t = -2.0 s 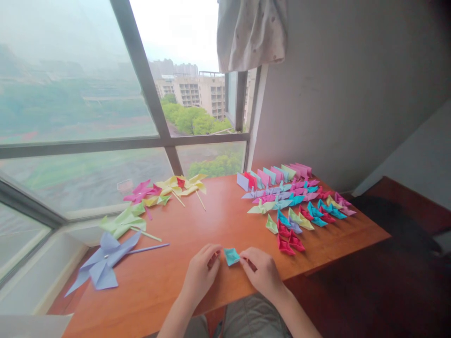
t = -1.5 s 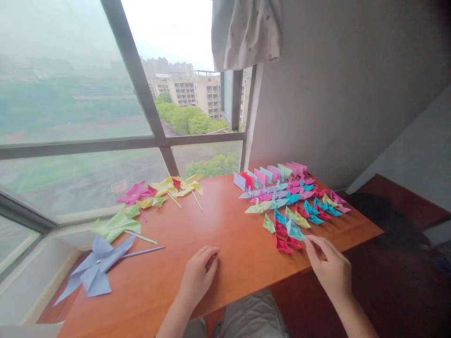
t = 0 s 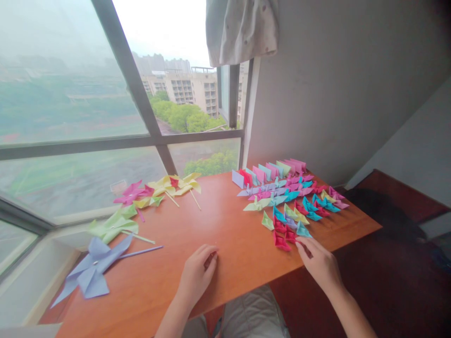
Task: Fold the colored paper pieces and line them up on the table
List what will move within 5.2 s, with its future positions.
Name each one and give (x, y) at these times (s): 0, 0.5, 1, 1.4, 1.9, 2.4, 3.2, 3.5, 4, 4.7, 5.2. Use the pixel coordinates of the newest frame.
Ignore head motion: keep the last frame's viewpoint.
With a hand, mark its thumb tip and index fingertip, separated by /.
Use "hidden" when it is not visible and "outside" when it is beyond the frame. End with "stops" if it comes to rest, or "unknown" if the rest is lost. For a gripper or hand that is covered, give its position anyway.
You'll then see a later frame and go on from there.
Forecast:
light green paper boat: (156, 200) (156, 200) (156, 200) (156, 200) (156, 200) (157, 202) (228, 257) (228, 255) (310, 228) stops
left hand: (215, 256)/(220, 255) (214, 256)/(220, 255) (215, 256)/(220, 255) (214, 253)/(219, 252) (159, 205)/(160, 205) (163, 203)/(162, 201) (212, 259)/(220, 250) (212, 258)/(219, 253) stops
right hand: (300, 245)/(295, 241) (305, 245)/(303, 240) (311, 242)/(308, 238) (281, 249)/(276, 247) (242, 250)/(238, 255) (242, 250)/(239, 255) (240, 256)/(237, 251) (239, 260)/(235, 262) (323, 242)/(319, 237) (325, 236)/(321, 231) (325, 236)/(321, 230)

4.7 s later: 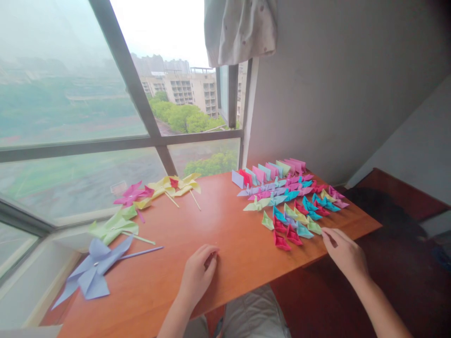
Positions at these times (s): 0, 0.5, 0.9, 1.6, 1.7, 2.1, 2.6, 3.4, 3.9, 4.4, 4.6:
light green paper boat: (129, 212) (129, 212) (129, 212) (126, 213) (125, 214) (130, 213) (183, 226) (224, 255) (276, 225) (330, 220) (328, 221)
left hand: (215, 257)/(221, 257) (215, 258)/(221, 256) (215, 257)/(221, 257) (133, 218)/(136, 212) (124, 215)/(126, 210) (124, 217)/(127, 215) (174, 231)/(178, 227) (215, 255)/(221, 249) stops
right hand: (326, 236)/(322, 230) (325, 235)/(322, 230) (324, 233)/(321, 226) (240, 250)/(233, 250) (240, 249)/(234, 250) (240, 250)/(233, 250) (239, 250)/(233, 250) (236, 252)/(231, 255) (292, 237)/(287, 234) (344, 230)/(341, 225) (341, 229)/(338, 224)

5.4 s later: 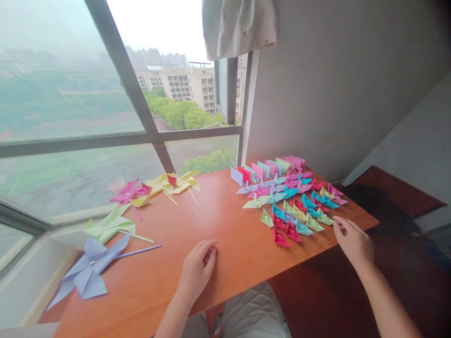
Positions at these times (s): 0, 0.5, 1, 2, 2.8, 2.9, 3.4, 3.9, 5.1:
yellow paper boat: (140, 201) (140, 201) (140, 201) (143, 198) (143, 199) (144, 200) (184, 216) (227, 254) (226, 252)
left hand: (214, 251)/(218, 247) (213, 251)/(218, 247) (160, 215)/(162, 209) (148, 202)/(147, 203) (145, 205)/(146, 207) (143, 205)/(145, 206) (171, 218)/(176, 215) (214, 255)/(221, 255) (213, 253)/(217, 256)
right hand: (336, 225)/(334, 219) (284, 231)/(279, 225) (242, 249)/(235, 245) (243, 246)/(236, 242) (242, 246)/(236, 244) (243, 246)/(236, 244) (243, 246)/(236, 244) (239, 251)/(235, 251) (238, 249)/(236, 250)

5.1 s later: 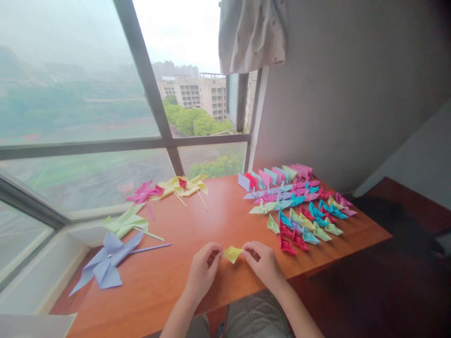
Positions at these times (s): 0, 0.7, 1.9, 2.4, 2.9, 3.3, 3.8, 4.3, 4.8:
yellow paper boat: (233, 253) (322, 224) (342, 223) stops
magenta paper boat: (156, 191) (156, 191) (156, 191) (156, 191) (156, 191) (158, 191) (159, 191) (179, 191) (228, 246)
left hand: (221, 254)/(224, 257) (224, 255)/(222, 262) (224, 257)/(221, 266) (201, 227)/(202, 227) (157, 199)/(158, 199) (156, 197)/(156, 196) (159, 197)/(159, 195) (174, 201)/(177, 198) (217, 250)/(224, 251)
right hand: (245, 252)/(242, 253) (337, 236)/(335, 235) (340, 229)/(341, 230) (237, 252)/(234, 256) (238, 255)/(237, 260) (239, 251)/(236, 253) (240, 252)/(238, 253) (241, 251)/(238, 252) (240, 244)/(241, 245)

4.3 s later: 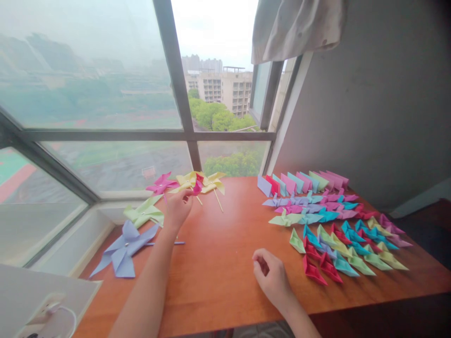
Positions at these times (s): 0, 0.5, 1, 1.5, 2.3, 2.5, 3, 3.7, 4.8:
magenta paper boat: (197, 188) (245, 258) (244, 263) (253, 261) (259, 262) (258, 261) (322, 251) (407, 255) (401, 254)
left hand: (190, 197)/(193, 194) (231, 258)/(238, 261) (225, 259)/(226, 262) (225, 258)/(227, 260) (225, 257)/(227, 260) (226, 258)/(227, 261) (226, 262)/(227, 267) (226, 259)/(229, 261) (224, 260)/(231, 258)
right hand: (257, 264)/(254, 265) (258, 258)/(258, 258) (255, 261)/(251, 258) (264, 259)/(259, 260) (272, 266)/(266, 265) (270, 266)/(264, 262) (337, 266)/(329, 260) (427, 269)/(423, 264) (389, 250)/(384, 244)

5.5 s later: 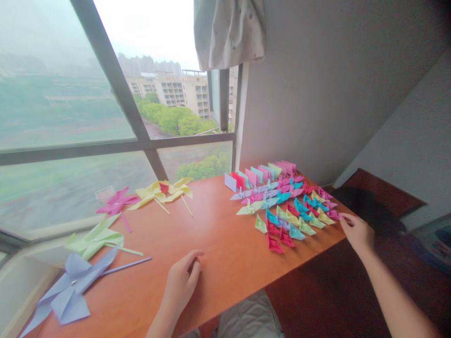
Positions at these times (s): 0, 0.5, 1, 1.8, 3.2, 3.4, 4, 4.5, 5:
red paper boat: (164, 189) (164, 189) (164, 189) (162, 191) (207, 234) (210, 247) (206, 253) (277, 212) (345, 202)
left hand: (198, 262)/(203, 257) (198, 262)/(203, 257) (195, 268)/(206, 265) (160, 201)/(163, 198) (197, 234)/(203, 234) (199, 248)/(207, 246) (195, 254)/(202, 249) stops
right hand: (340, 218)/(339, 216) (340, 217)/(339, 215) (300, 216)/(297, 210) (228, 244)/(219, 237) (227, 238)/(223, 233) (222, 243)/(218, 240) (219, 249)/(216, 252) (290, 217)/(288, 215) (356, 209)/(354, 208)

